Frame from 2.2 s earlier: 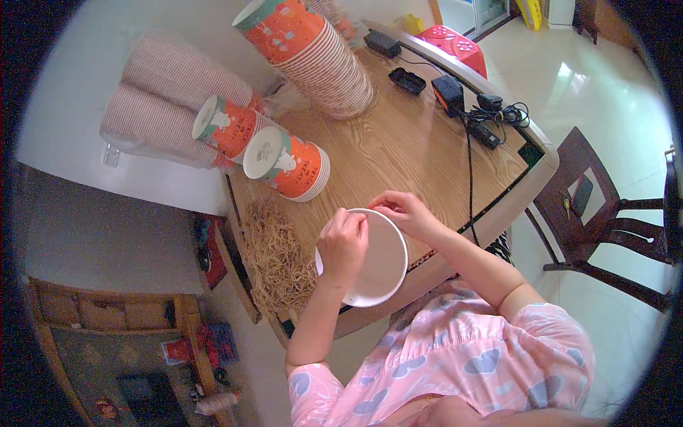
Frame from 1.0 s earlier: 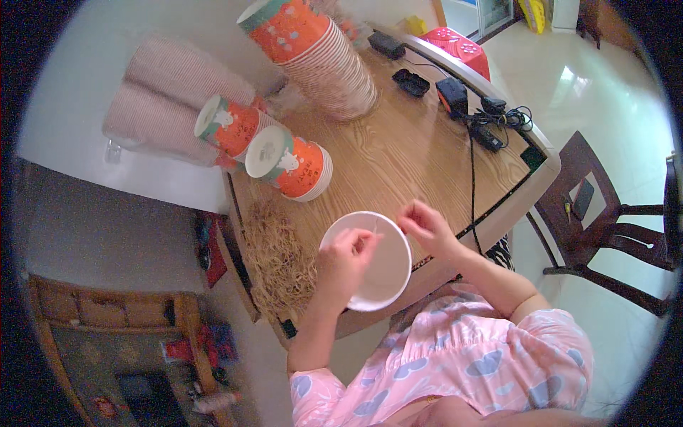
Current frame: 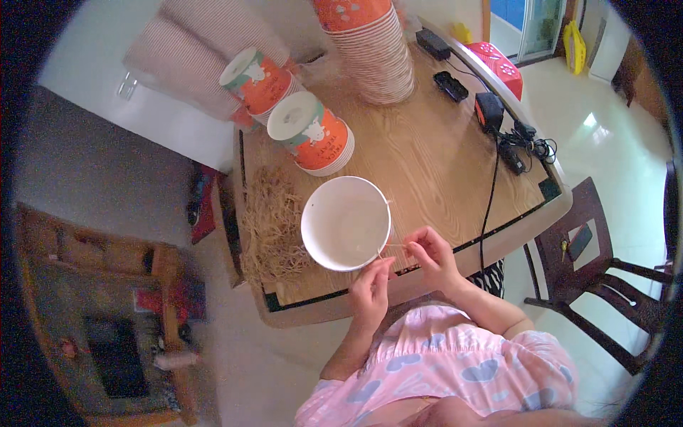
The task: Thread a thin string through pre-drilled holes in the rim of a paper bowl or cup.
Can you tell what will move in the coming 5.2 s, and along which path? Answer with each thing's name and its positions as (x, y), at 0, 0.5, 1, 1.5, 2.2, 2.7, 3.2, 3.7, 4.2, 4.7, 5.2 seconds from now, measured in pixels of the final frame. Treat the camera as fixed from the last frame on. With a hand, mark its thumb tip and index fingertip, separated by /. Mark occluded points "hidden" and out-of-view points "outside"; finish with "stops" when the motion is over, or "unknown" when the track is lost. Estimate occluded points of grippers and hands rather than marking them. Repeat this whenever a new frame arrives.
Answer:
thin twine string: (392, 247) (391, 251) (385, 257) (385, 258) (396, 245) (405, 238) (391, 247) stops
left hand: (387, 267)/(387, 260) (396, 253)/(402, 251) (377, 276)/(369, 268) (374, 269)/(367, 263) (390, 253)/(390, 249) (314, 305)/(307, 300) (391, 257)/(384, 252) (395, 246)/(401, 248) (396, 248)/(401, 248) (396, 248)/(399, 248) (395, 247)/(396, 253)
right hand: (409, 245)/(409, 245) (413, 247)/(412, 241) (409, 270)/(406, 263) (410, 273)/(411, 268) (403, 247)/(402, 239) (413, 242)/(414, 239) (404, 253)/(406, 254) (403, 255)/(403, 258) (408, 249)/(410, 253) (410, 246)/(414, 256) (414, 241)/(418, 253)

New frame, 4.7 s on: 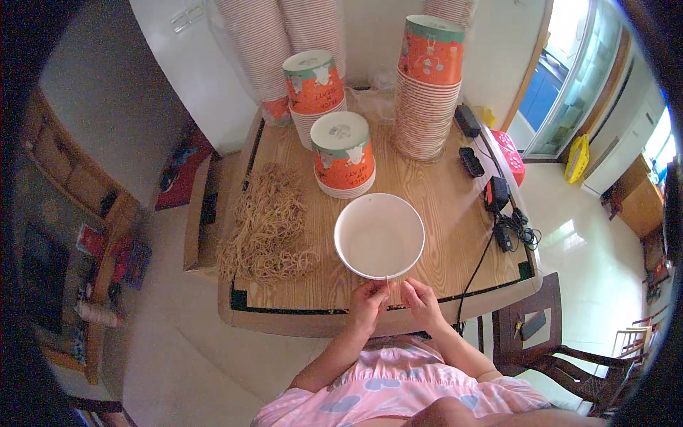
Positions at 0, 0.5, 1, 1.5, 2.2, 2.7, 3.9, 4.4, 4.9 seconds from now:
left hand: (389, 284)/(391, 284) (390, 282)/(389, 289) (381, 286)/(381, 288) (388, 296)/(386, 287) (386, 290)/(385, 281) (365, 277)/(383, 287) (371, 276)/(375, 316) (369, 273)/(377, 313) (386, 286)/(388, 298)
right hand: (403, 286)/(402, 296) (408, 282)/(408, 293) (402, 285)/(405, 288) (399, 293)/(401, 288) (397, 294)/(397, 286) (397, 286)/(397, 278) (394, 295)/(393, 290) (381, 285)/(379, 283) (389, 285)/(387, 280)

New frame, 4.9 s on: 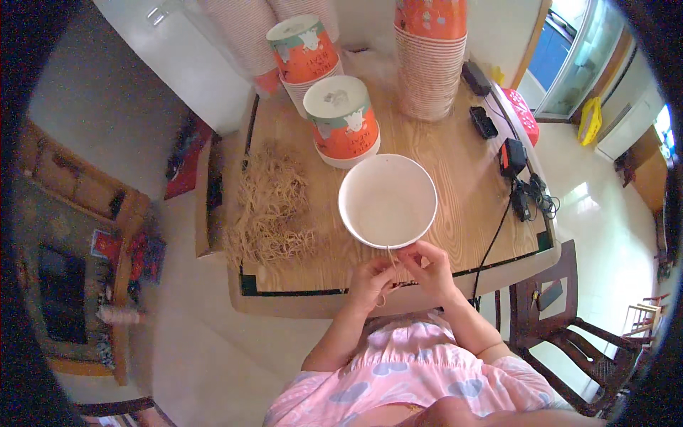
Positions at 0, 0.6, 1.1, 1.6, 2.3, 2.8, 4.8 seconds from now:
left hand: (398, 262)/(401, 274) (391, 271)/(385, 268) (393, 276)/(389, 270) stops
right hand: (401, 261)/(399, 256) (400, 273)/(399, 266) (403, 275)/(404, 265) (402, 276)/(402, 264) (398, 267)/(399, 263) (398, 268)/(395, 266) (399, 273)/(403, 270)

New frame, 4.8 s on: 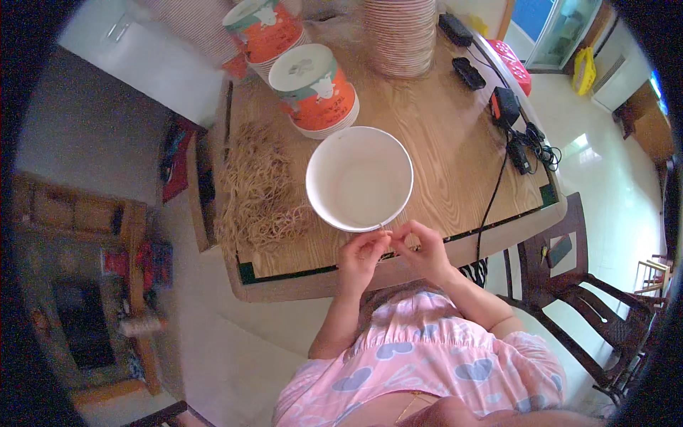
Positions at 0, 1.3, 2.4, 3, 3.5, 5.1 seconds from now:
thin twine string: (387, 234) (382, 232) (380, 229) (383, 231) (383, 234) (371, 223)
left hand: (385, 241)/(384, 235) (379, 237)/(377, 232) (369, 238)/(367, 233) (382, 234)/(381, 232) (380, 227)/(383, 227) (361, 223)/(357, 219)
right hand: (394, 243)/(397, 239) (393, 236)/(387, 229) (391, 232)/(388, 229) (395, 242)/(397, 240) (395, 237)/(397, 236) (379, 224)/(381, 222)

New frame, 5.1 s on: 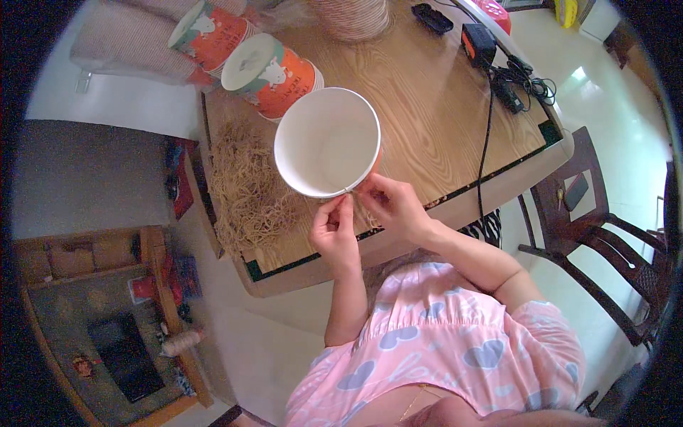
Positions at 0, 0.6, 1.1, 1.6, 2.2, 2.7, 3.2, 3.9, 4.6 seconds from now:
orange paper bucket with white inside: (329, 143) (329, 148) (389, 126) (336, 131) (354, 122) (349, 125) (346, 132) (347, 148) (343, 151)
thin twine string: (355, 197) (363, 197) (358, 192) (368, 185) (369, 179) (360, 188) (376, 179) (367, 178) (370, 183)
left hand: (345, 199)/(341, 196) (353, 199)/(354, 198) (347, 196)/(349, 194) (353, 188)/(351, 182) (361, 178)/(358, 176) (364, 196)/(361, 193) (371, 180)/(368, 167) (358, 184)/(357, 164) (358, 184)/(356, 165)
right hand: (363, 197)/(366, 195) (370, 215)/(376, 211) (371, 217)/(377, 212) (376, 202)/(381, 197) (389, 179)/(390, 172) (366, 189)/(368, 184) (379, 183)/(384, 180) (382, 187)/(385, 177) (384, 186)/(390, 179)

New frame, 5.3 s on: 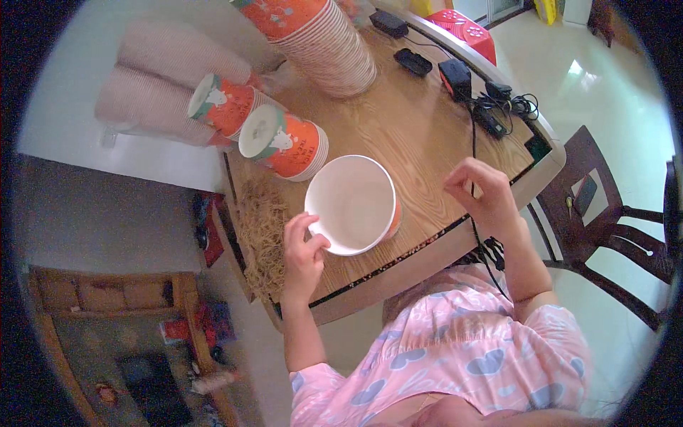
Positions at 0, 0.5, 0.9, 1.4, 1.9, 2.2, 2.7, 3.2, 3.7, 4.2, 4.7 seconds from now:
orange paper bucket with white inside: (353, 205) (346, 203) (345, 212) (350, 186) (378, 211) (380, 207) (382, 206) (382, 207) (380, 206) (379, 207) (361, 204)
thin twine string: (395, 219) (377, 294) (380, 258) (442, 245) (373, 219) (373, 222) (376, 219) (374, 216) (374, 216) (371, 215) (356, 211)
left hand: (319, 247)/(325, 245) (305, 223)/(311, 224) (352, 276)/(349, 272) (387, 228)/(388, 207) (393, 263)/(401, 248) (392, 262)/(401, 247) (394, 259)/(402, 249) (395, 261)/(402, 249) (394, 261)/(401, 248) (396, 259)/(397, 248) (380, 256)/(389, 239)
right hand: (454, 187)/(459, 182) (458, 334)/(455, 334) (471, 267)/(463, 258) (535, 274)/(520, 274) (416, 236)/(415, 231) (414, 229)/(415, 225) (418, 226)/(419, 222) (417, 227)/(418, 223) (412, 230)/(414, 225) (411, 234)/(410, 230) (433, 200)/(433, 194)

